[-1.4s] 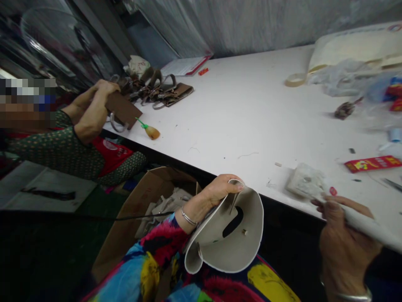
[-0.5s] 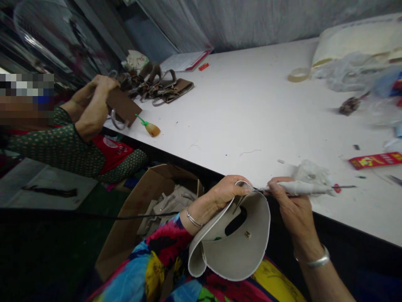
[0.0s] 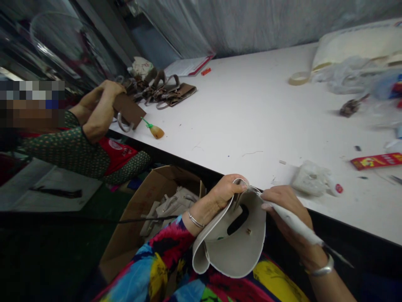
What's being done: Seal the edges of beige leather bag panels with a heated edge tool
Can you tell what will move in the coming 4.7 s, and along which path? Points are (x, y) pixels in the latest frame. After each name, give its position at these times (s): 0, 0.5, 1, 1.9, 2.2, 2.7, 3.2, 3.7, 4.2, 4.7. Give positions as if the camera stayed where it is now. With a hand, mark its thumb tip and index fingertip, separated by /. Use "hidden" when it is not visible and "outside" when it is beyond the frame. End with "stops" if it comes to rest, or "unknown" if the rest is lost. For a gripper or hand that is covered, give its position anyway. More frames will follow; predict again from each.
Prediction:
beige leather bag: (231, 233) (228, 242) (214, 206) (222, 209) (223, 211) (220, 210) (220, 212) (221, 214) (223, 214) (220, 212)
white heated edge tool: (294, 222) (272, 215) (296, 250) (270, 235) (256, 232) (251, 231) (251, 233) (256, 235) (256, 230) (255, 234)
left hand: (252, 190)/(246, 187) (248, 194)/(243, 192) (192, 168)/(192, 166) (184, 186)/(184, 184) (190, 191)/(191, 189) (191, 191)/(192, 189) (191, 194)/(192, 192) (191, 197)/(192, 197) stops
right hand: (262, 206)/(260, 201) (253, 203)/(259, 191) (265, 220)/(274, 209) (240, 229)/(251, 215) (236, 230)/(245, 216) (237, 228)/(239, 215) (241, 230)/(238, 218) (246, 231)/(243, 217) (241, 226)/(246, 214) (244, 227)/(246, 213)

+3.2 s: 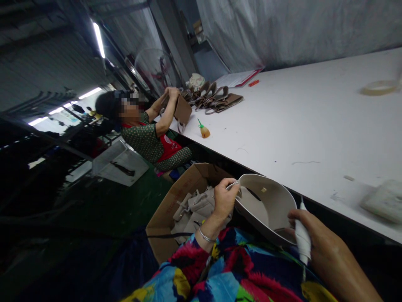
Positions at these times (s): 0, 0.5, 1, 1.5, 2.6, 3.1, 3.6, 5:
beige leather bag: (266, 207) (268, 209) (268, 210) (266, 207) (253, 206) (252, 229) (260, 228) (285, 249)
white heated edge tool: (303, 237) (309, 240) (308, 237) (308, 238) (312, 241) (320, 232) (331, 224) outside
left hand: (238, 184)/(238, 183) (238, 187)/(238, 187) (237, 188)/(238, 189) (234, 188)/(235, 188) (224, 170)/(224, 169) (284, 217)/(301, 204) (301, 200)/(300, 200) (333, 224)/(329, 222)
right hand: (290, 230)/(286, 219) (296, 233)/(292, 220) (290, 227)/(294, 219) (295, 228)/(296, 217) (294, 234)/(289, 223) (299, 213)/(304, 206) (311, 202)/(320, 198) outside

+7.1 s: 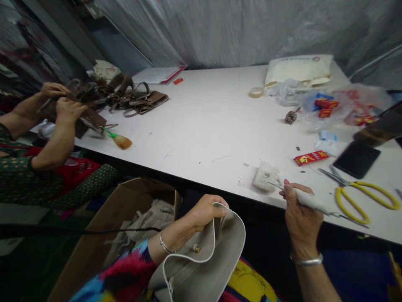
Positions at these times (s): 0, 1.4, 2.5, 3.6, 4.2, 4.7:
beige leather bag: (203, 259) (206, 268) (206, 268) (197, 281) (201, 275) (193, 282)
white heated edge tool: (306, 199) (275, 207) (285, 246) (242, 235) (240, 242) (235, 251)
left hand: (229, 214)/(227, 211) (233, 218)/(232, 215) (232, 220)/(229, 215) (227, 227)/(225, 217) (225, 232)/(224, 219) (205, 236)/(207, 224)
right hand: (287, 187)/(286, 187) (251, 203)/(250, 206) (253, 227)/(251, 223) (225, 226)/(230, 216) (224, 232)/(230, 221) (216, 239)/(226, 225)

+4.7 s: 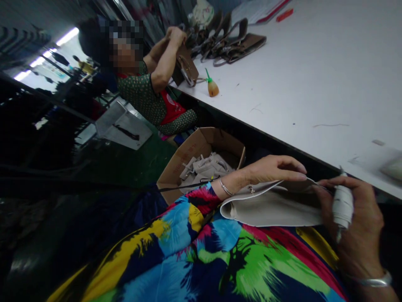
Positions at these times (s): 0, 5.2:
beige leather bag: (273, 206) (280, 193)
white heated edge tool: (343, 206) (364, 216)
right hand: (319, 186)/(331, 183) (346, 182)/(353, 177)

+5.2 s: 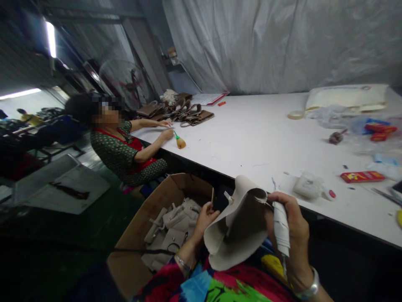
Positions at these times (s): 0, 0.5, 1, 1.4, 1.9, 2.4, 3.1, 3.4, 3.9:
beige leather bag: (237, 225) (239, 222) (235, 233) (235, 232) (228, 233) (232, 233) (245, 222) (254, 225) (258, 223)
white heated edge tool: (281, 226) (279, 216) (275, 215) (277, 218) (290, 218) (295, 226) (322, 221) (367, 219) (357, 203)
right hand: (267, 205)/(269, 201) (267, 199)/(268, 194) (257, 208)/(258, 201) (257, 204)/(263, 199) (259, 201)/(268, 199) (260, 205)/(268, 202) (301, 200)/(297, 197) (335, 195)/(337, 199) (330, 189)/(328, 193)

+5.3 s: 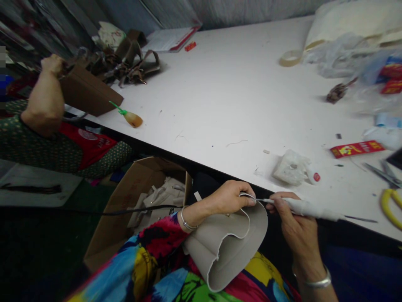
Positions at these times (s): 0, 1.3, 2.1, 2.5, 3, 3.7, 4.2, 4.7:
beige leather bag: (225, 240) (219, 234) (220, 235) (217, 239) (217, 239) (219, 239) (215, 243) (209, 246)
white heated edge tool: (307, 208) (340, 202) (344, 214) (293, 202) (285, 194) (292, 231) (257, 222) (244, 220)
left hand: (255, 203)/(254, 202) (243, 194)/(242, 195) (238, 193)/(237, 193) (239, 195)/(239, 194) (240, 196)/(240, 195) (239, 197)/(238, 196) (236, 199)/(236, 197) (229, 204)/(232, 195)
right hand: (276, 197)/(272, 199) (314, 185)/(308, 183) (309, 190)/(305, 190) (260, 192)/(259, 193) (254, 189)/(253, 190) (264, 207)/(260, 201) (236, 207)/(244, 200) (230, 204)/(233, 199)

